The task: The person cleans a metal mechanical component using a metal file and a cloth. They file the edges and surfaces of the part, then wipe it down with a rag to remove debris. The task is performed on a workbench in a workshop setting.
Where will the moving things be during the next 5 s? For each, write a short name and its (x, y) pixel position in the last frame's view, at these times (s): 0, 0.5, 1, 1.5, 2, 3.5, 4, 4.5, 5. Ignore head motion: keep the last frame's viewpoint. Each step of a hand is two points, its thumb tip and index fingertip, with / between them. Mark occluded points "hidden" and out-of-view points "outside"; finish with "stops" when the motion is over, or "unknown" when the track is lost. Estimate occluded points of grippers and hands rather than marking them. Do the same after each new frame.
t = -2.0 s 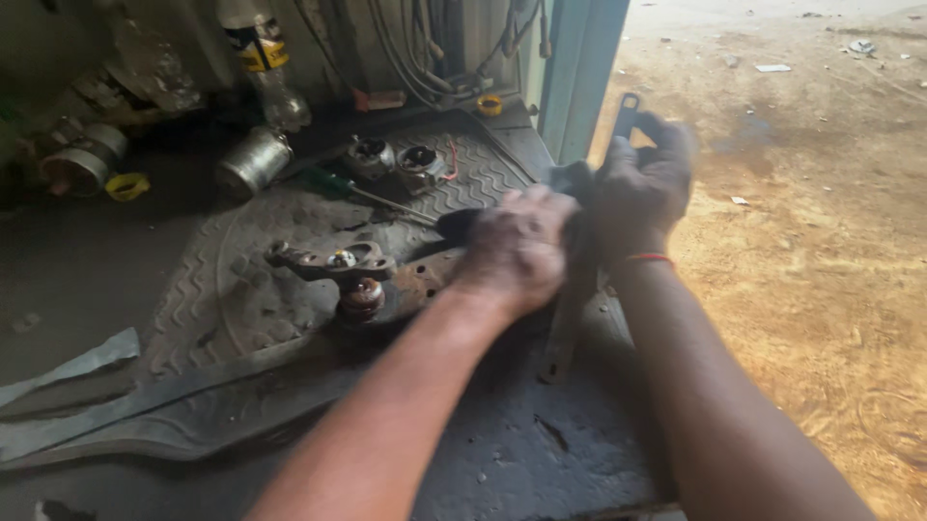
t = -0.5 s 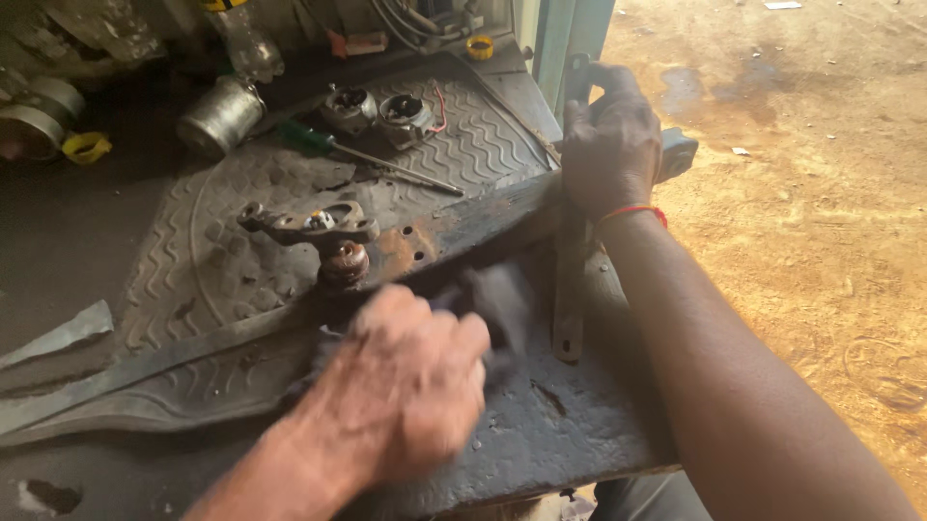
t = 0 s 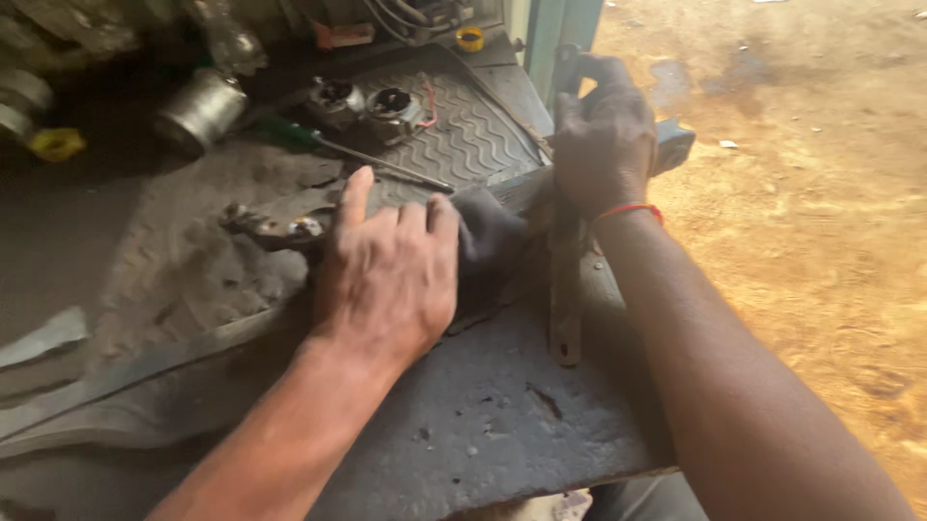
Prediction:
dark grey cloth rag: (481, 243) (188, 232) (330, 194) (271, 195) (271, 206) (370, 201) stops
long flat metal file blade: (566, 214) (576, 225) (650, 160) (611, 259) (544, 301) (526, 322) (523, 336) stops
left hand: (439, 229)/(441, 198) (84, 235)/(110, 192) (296, 176)/(311, 180) (239, 156)/(251, 149) (238, 169)/(243, 166) (337, 185)/(353, 180) (330, 199)/(357, 177) stops
right hand: (568, 92)/(583, 64) (585, 53)/(596, 8) (559, 160)/(552, 173) (513, 239)/(510, 223) (445, 259)/(450, 255) (455, 255)/(453, 256) (461, 250)/(460, 256) (457, 250)/(453, 255) (452, 251)/(448, 255)

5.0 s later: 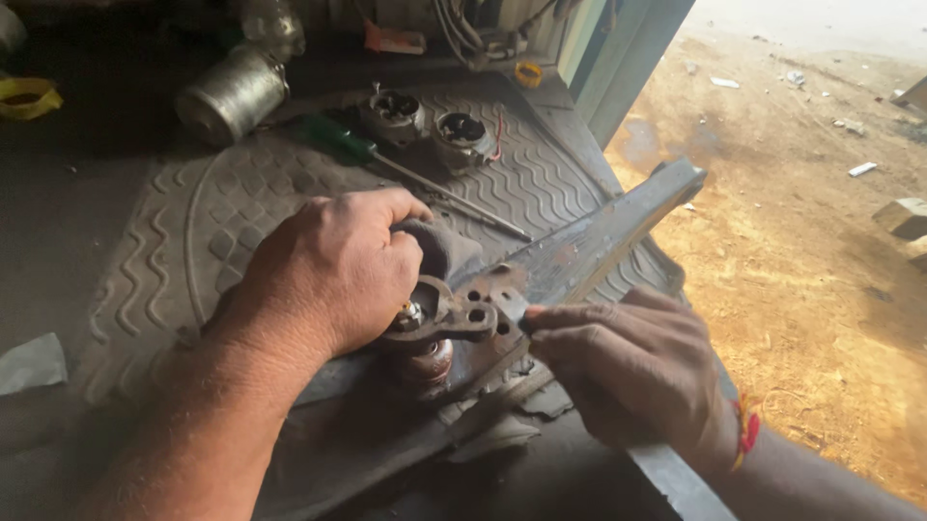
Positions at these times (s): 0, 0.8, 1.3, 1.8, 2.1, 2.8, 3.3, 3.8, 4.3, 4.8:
dark grey cloth rag: (437, 246) (442, 241) (356, 268) (250, 302) stops
long flat metal file blade: (645, 452) (672, 427) (750, 319) (747, 319) (721, 345) (741, 400) (735, 419) (696, 503) (691, 481) (686, 480)
left hand: (398, 234)/(421, 212) (395, 235)/(417, 211) (503, 261)/(504, 238) (481, 257)/(494, 249) (479, 250)/(491, 246) (485, 257)/(496, 248) (491, 240)/(491, 233) (482, 241)/(490, 235) (485, 241)/(491, 235) (491, 238)/(495, 232)
right hand: (545, 322)/(547, 329) (559, 305)/(559, 316) (619, 240)/(614, 235) (619, 242)/(627, 235) (605, 266)/(616, 252) (585, 293)/(598, 281) (580, 305)/(582, 301) (567, 389)/(558, 369) (585, 368)/(562, 348) (572, 368)/(560, 353)

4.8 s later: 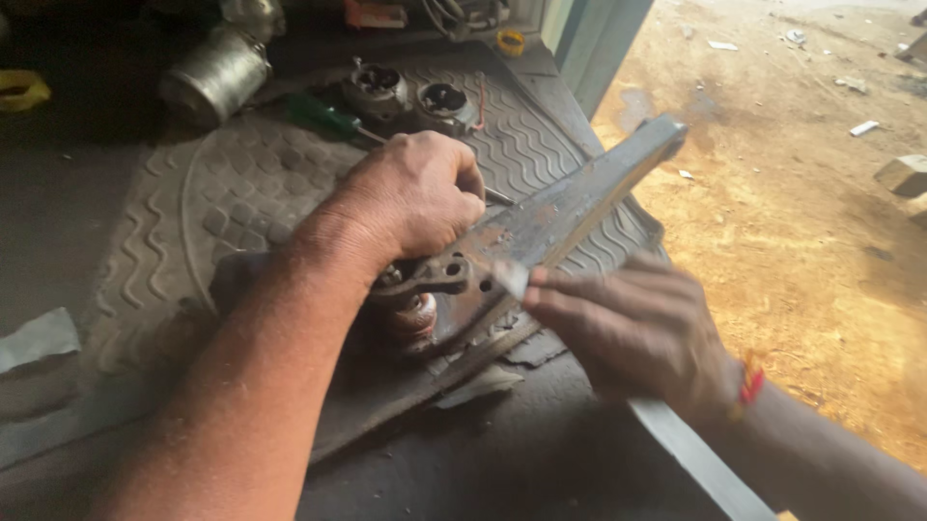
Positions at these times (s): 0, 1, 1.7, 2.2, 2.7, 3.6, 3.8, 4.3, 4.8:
long flat metal file blade: (652, 415) (633, 420) (657, 378) (653, 372) (650, 398) (624, 421) (627, 419) (625, 420) (636, 404)
right hand: (546, 322)/(532, 307) (543, 310)/(523, 293) (559, 275)/(539, 256) (551, 294)/(539, 281) (546, 302)/(522, 281) (539, 290)/(520, 278) (537, 313)/(517, 295) (535, 314)/(508, 295) (547, 295)/(524, 273)

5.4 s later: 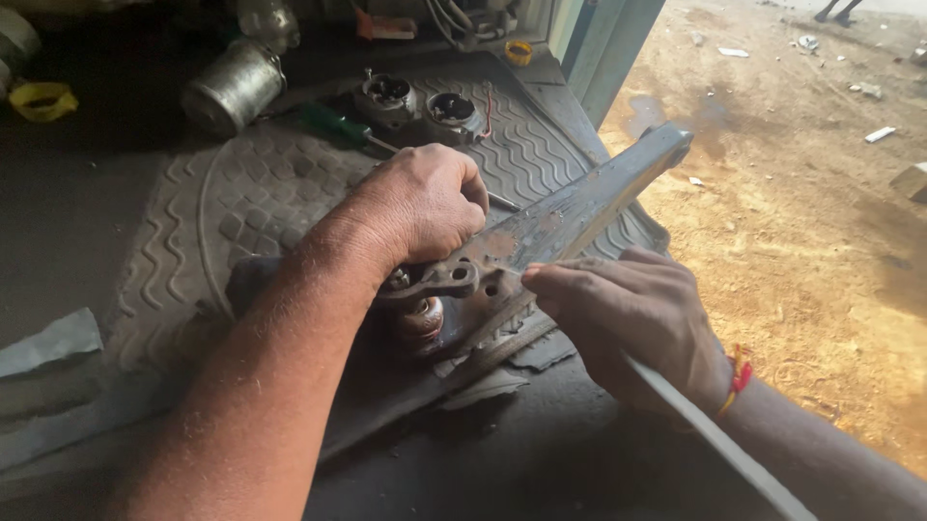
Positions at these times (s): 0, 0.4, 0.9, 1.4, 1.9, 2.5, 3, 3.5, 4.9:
dark grey cloth rag: (253, 282) (251, 283) (258, 284) (254, 282) (258, 284) (252, 279) (244, 275) (470, 204) (535, 216)
long flat metal file blade: (659, 385) (632, 430) (640, 430) (629, 418) (636, 421) (624, 409) (639, 386) (711, 330) (834, 338)
left hand: (469, 218)/(484, 216) (469, 215)/(480, 210) (470, 214)/(483, 210) (471, 213)/(481, 207) (471, 213)/(483, 208) (470, 215)/(482, 211) (471, 213)/(482, 206) (471, 178)/(499, 164) (549, 160)/(540, 134)
right hand: (550, 310)/(530, 295) (535, 316)/(515, 298) (541, 319)/(522, 297) (530, 316)/(507, 293) (536, 315)/(518, 297) (542, 326)/(517, 298) (553, 291)/(543, 272) (601, 237)/(603, 221) (703, 198)/(710, 193)

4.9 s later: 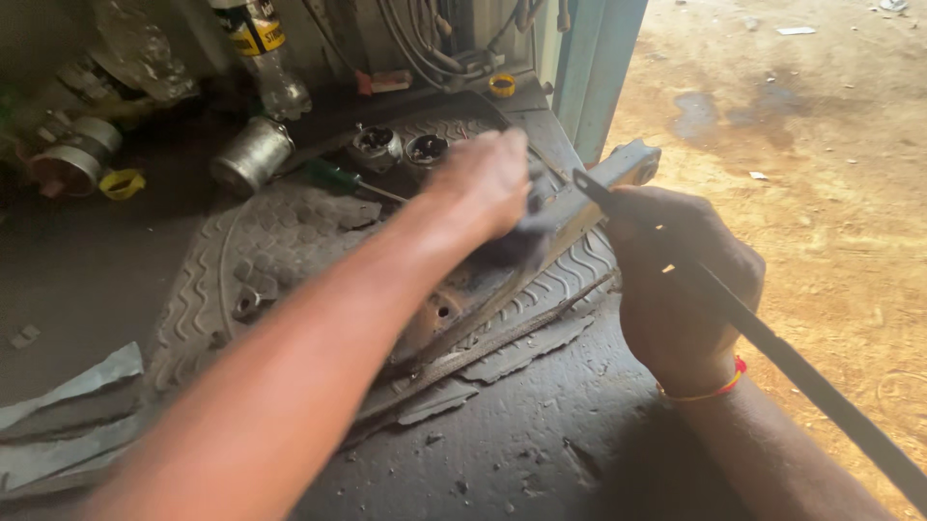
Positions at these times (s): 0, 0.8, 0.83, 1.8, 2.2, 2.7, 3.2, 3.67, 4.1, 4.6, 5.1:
dark grey cloth rag: (514, 234) (207, 280) (215, 267) (311, 251) (318, 251) stops
long flat metal file blade: (753, 330) (695, 246) (691, 251) (630, 290) (629, 283) (617, 283) (601, 279) (605, 257) (585, 266) (603, 273) (600, 268)
left hand: (518, 182)/(509, 160) (141, 249)/(164, 229) (170, 236)/(189, 216) (284, 226)/(292, 212) (290, 225)/(299, 216) stops
right hand: (618, 207)/(623, 202) (553, 241)/(552, 222) (549, 242)/(548, 224) (515, 269)/(502, 265) (518, 279)/(506, 277) (515, 274)/(499, 278) (495, 276)/(490, 272) (503, 256)/(498, 258) (486, 260)/(482, 264) (497, 260)/(491, 254) (496, 263)/(492, 261)

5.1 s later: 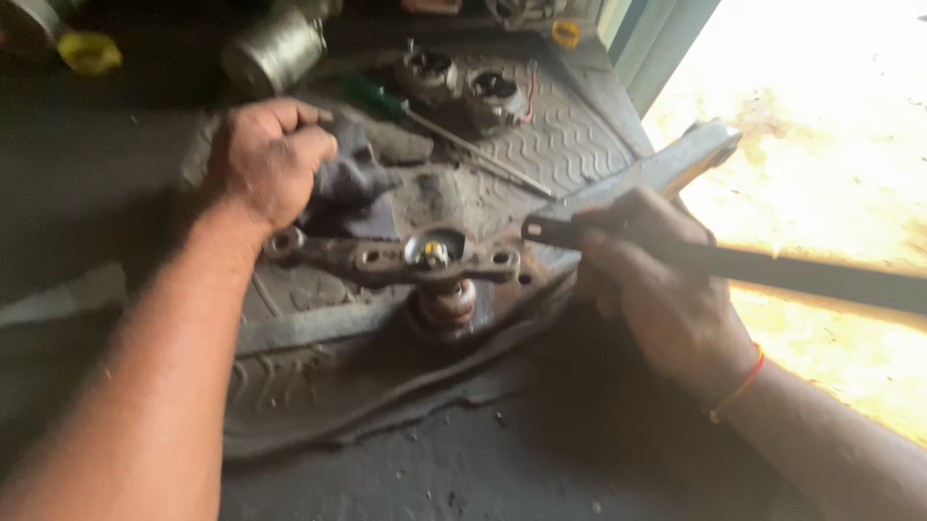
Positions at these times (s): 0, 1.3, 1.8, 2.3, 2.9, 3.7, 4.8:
long flat metal file blade: (731, 263) (757, 315) (751, 276) (756, 251) (733, 232) (761, 222) (784, 218)
right hand: (596, 236)/(581, 233) (617, 260)/(605, 256) (616, 216)/(594, 248) (623, 208)/(597, 252) (577, 205)/(563, 247) (596, 190)/(579, 234) (601, 174)/(582, 201)

